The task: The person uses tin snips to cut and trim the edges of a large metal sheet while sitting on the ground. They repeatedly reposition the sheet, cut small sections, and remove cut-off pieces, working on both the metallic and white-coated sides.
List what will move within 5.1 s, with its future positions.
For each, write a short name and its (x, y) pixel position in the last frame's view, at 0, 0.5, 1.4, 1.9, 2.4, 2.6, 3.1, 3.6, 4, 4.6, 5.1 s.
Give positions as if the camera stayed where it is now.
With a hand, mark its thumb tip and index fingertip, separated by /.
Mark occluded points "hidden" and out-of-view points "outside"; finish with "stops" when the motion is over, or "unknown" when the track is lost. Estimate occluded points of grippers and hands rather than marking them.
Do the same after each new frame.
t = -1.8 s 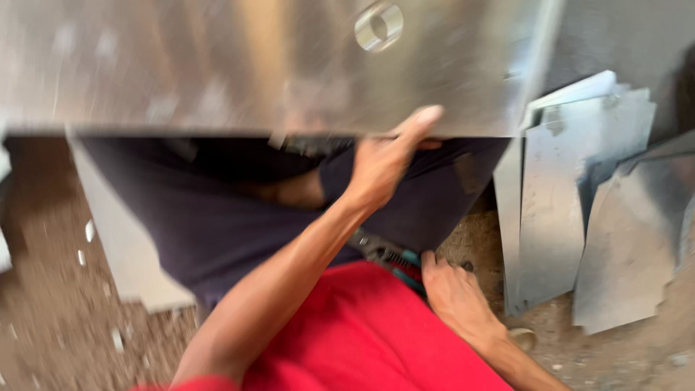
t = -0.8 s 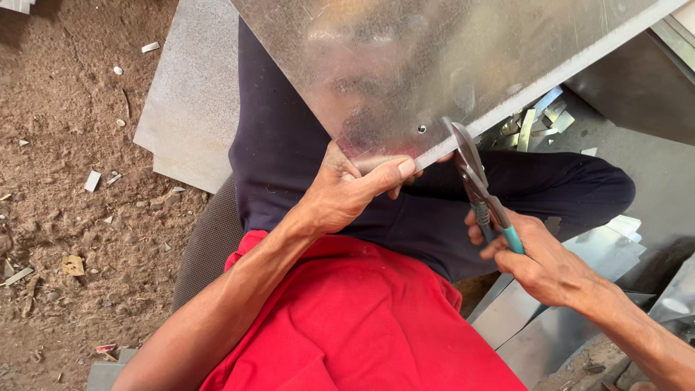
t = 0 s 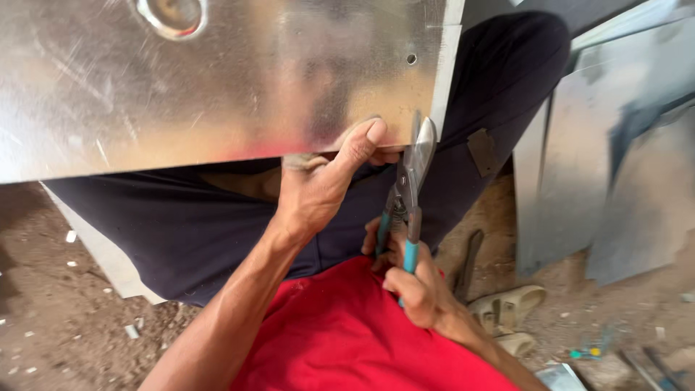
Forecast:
large shiny metal sheet: (228, 81) (254, 78) (243, 69) (189, 38) outside outside outside (146, 12) (147, 85) (132, 86) (131, 71)
teal-handled tin snips: (408, 195) (416, 185) (412, 179) (462, 193) (490, 176) (425, 153) (404, 133) (403, 187) (391, 180) (344, 151) (352, 159)
narrow metal offcut strip: hidden hidden (449, 92) (452, 54) hidden hidden hidden hidden hidden hidden hidden
left hand: (374, 131)/(383, 119) (381, 128)/(384, 112) (379, 160)/(386, 155) (442, 86)/(479, 60) (329, 101)/(328, 73) (351, 67)/(351, 49) (408, 62)/(407, 42) (371, 83)/(380, 89) (207, 188)/(180, 142) (205, 195)/(183, 146) (187, 191)/(167, 178)
right hand: (395, 278)/(370, 234) (397, 249)/(380, 228) (387, 220)/(386, 207) (445, 241)/(439, 238) (458, 232)/(445, 217) (397, 226)/(373, 186) (367, 209)/(354, 190) (387, 254)/(366, 228) (429, 239)/(394, 197) (382, 194)/(386, 183) (400, 202)/(388, 189)

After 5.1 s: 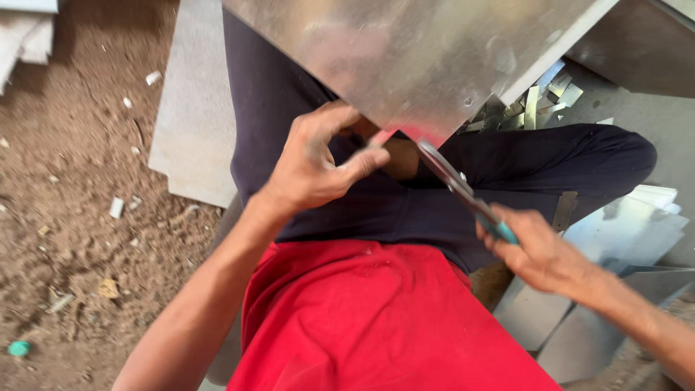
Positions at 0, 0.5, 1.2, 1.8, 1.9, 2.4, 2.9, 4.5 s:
large shiny metal sheet: (424, 54) (424, 38) (437, 35) (444, 68) (446, 66) (419, 70) (421, 60) (327, 60)
teal-handled tin snips: (467, 195) (511, 223) (506, 223) (518, 204) (521, 200) (505, 208) (547, 204) (490, 218)
left hand: (378, 152)/(366, 134) (505, 155)/(502, 147) (349, 39)/(358, 58) (467, 120)/(469, 121) (465, 121)/(466, 119) (512, 143)/(509, 134) (547, 117)/(537, 110) (388, 85)/(389, 82)
right hand: (496, 244)/(485, 231) (467, 275)/(450, 243) (472, 281)/(456, 260) (507, 266)/(489, 244) (510, 262)/(497, 245) (450, 261)/(441, 228) (514, 249)/(524, 244) (482, 257)/(466, 245)

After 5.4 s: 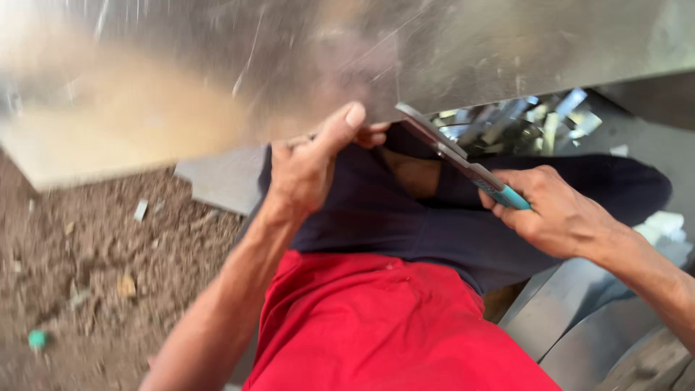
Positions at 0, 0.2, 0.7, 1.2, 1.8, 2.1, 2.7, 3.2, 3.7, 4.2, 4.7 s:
large shiny metal sheet: (293, 65) (315, 70) (323, 81) (316, 72) (313, 47) (453, 63) (469, 41) (465, 25) outside (481, 39) (520, 65)
teal-handled tin snips: (467, 163) (493, 191) (512, 178) (491, 258) (490, 276) (490, 276) (490, 276) (490, 276) (490, 276) (468, 279) (511, 286)
small dark metal marking gauge: (573, 231) (573, 231) (573, 231) (573, 231) (600, 251) (612, 205) (675, 163) (620, 149) (694, 153) hidden hidden
left hand: (358, 122)/(369, 109) (444, 142)/(446, 128) (477, 147)/(480, 127) (498, 141)/(488, 130) (211, 156)/(196, 156) (454, 180)/(438, 201) (521, 169)/(501, 172) (518, 164)/(498, 176) (504, 168)/(486, 179) (452, 139)/(449, 130) (572, 193)/(558, 193)
right hand: (502, 221)/(492, 209) (459, 256)/(444, 226) (449, 232)/(451, 231) (489, 293)/(493, 284) (597, 241)/(596, 238) (588, 217)/(606, 212) (625, 166)/(626, 154) (602, 172)/(605, 160) (646, 164)/(637, 155) (492, 312)/(508, 287) (491, 325)/(481, 305)

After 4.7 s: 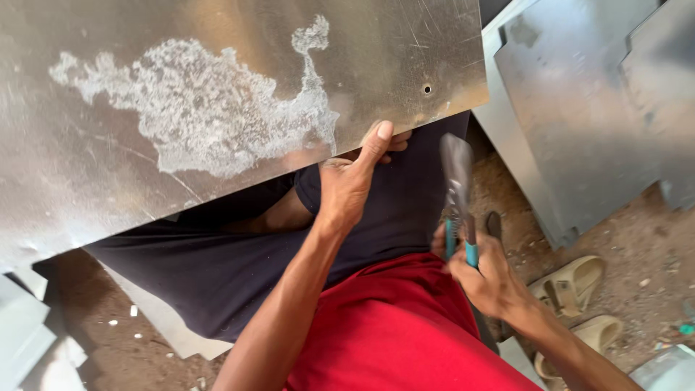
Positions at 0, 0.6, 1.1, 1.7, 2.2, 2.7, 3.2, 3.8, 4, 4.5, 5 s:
large shiny metal sheet: (223, 103) (246, 99) (168, 154) (113, 193) (112, 182) (125, 158) (112, 151) outside outside outside (167, 129)
teal-handled tin snips: (458, 212) (433, 176) (399, 235) (286, 247) (257, 240) (259, 237) (322, 222) (212, 240) (165, 240) (209, 190) (379, 189)
small rectangular metal offcut: hidden hidden hidden hidden (186, 266) (207, 252) (168, 299) hidden hidden hidden hidden
left hand: (378, 133)/(388, 129) (390, 132)/(396, 126) (147, 223)/(153, 210) (178, 279)/(187, 265) (186, 274)/(194, 272) (218, 269)/(228, 260) (167, 256)/(159, 261) (61, 327)/(69, 301) (30, 344)/(37, 310) (2, 301)/(39, 297) (305, 136)/(312, 128)
right hand: (460, 267)/(444, 253) (443, 236)/(432, 236) (423, 266)/(413, 263) (346, 281)/(313, 251) (318, 270)/(313, 265) (304, 255)/(301, 247) (365, 239)/(363, 236) (290, 245)/(264, 235) (246, 233)/(229, 223) (289, 184)/(291, 173) (372, 256)/(350, 224)

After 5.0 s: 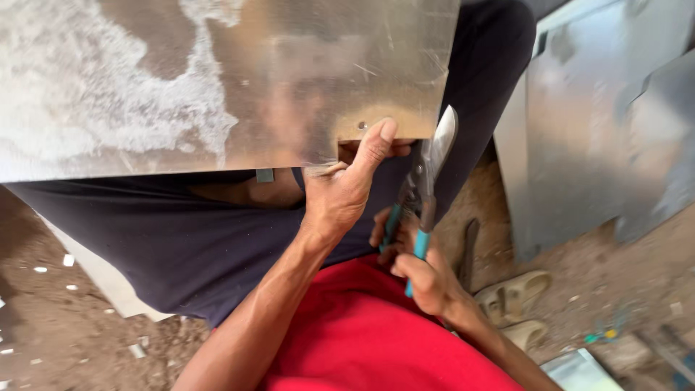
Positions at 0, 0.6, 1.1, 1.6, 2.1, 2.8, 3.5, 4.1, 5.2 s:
large shiny metal sheet: (228, 81) (287, 84) (247, 88) (139, 153) (133, 171) (135, 176) (141, 175) (143, 177) (87, 22)
teal-handled tin snips: (420, 195) (434, 181) (428, 186) (331, 187) (317, 157) (278, 217) (295, 181) (273, 217) (284, 279)
left hand: (384, 131)/(388, 123) (416, 133)/(421, 127) (365, 163)/(370, 160) (206, 221)/(210, 196) (179, 224)/(194, 200) (196, 209)/(204, 197) (182, 222)/(190, 205) (189, 221)/(200, 219) (309, 230)/(317, 226)
right hand: (402, 263)/(381, 224) (405, 242)/(393, 229) (417, 229)/(418, 212) (412, 211)/(382, 191) (411, 160)/(407, 145) (348, 240)/(341, 231) (387, 188)/(390, 179) (342, 236)/(336, 219) (392, 239)/(394, 220)

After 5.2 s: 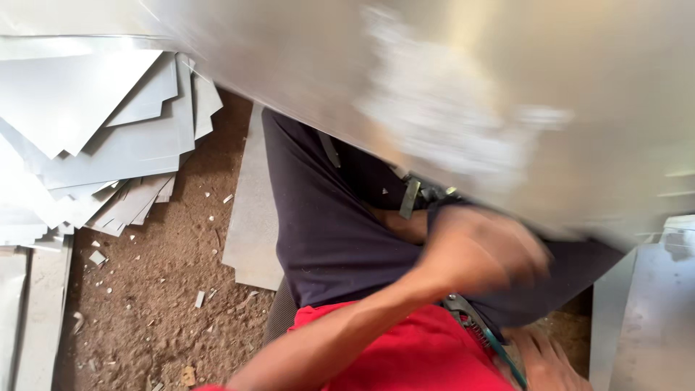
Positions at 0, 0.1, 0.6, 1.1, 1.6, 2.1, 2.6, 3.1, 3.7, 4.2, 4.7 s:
large shiny metal sheet: (456, 98) (492, 83) (605, 15) outside hidden hidden hidden hidden hidden hidden hidden
small dark metal marking gauge: hidden hidden hidden hidden hidden hidden hidden hidden (619, 271) (593, 235) (641, 235)
large white-coated metal sheet: (65, 20) (65, 20) (65, 20) (65, 20) (65, 20) outside (412, 66) (403, 84) (409, 114) (404, 124) (408, 127)
left hand: (501, 256)/(497, 263) (582, 311)/(587, 292) (349, 120)/(334, 103) outside (390, 28)/(398, 33) (429, 133)/(433, 134) (515, 200)/(555, 146) (487, 189)/(585, 166) (517, 202)/(597, 199) (527, 197)/(603, 191) (524, 197)/(608, 189)
right hand: (509, 343)/(514, 327) (482, 316)/(484, 299) (636, 163)/(641, 181) outside outside outside (564, 275)/(567, 271) (472, 194)/(490, 175) (609, 283)/(617, 274) (601, 248)/(614, 238) (608, 218)/(615, 214)

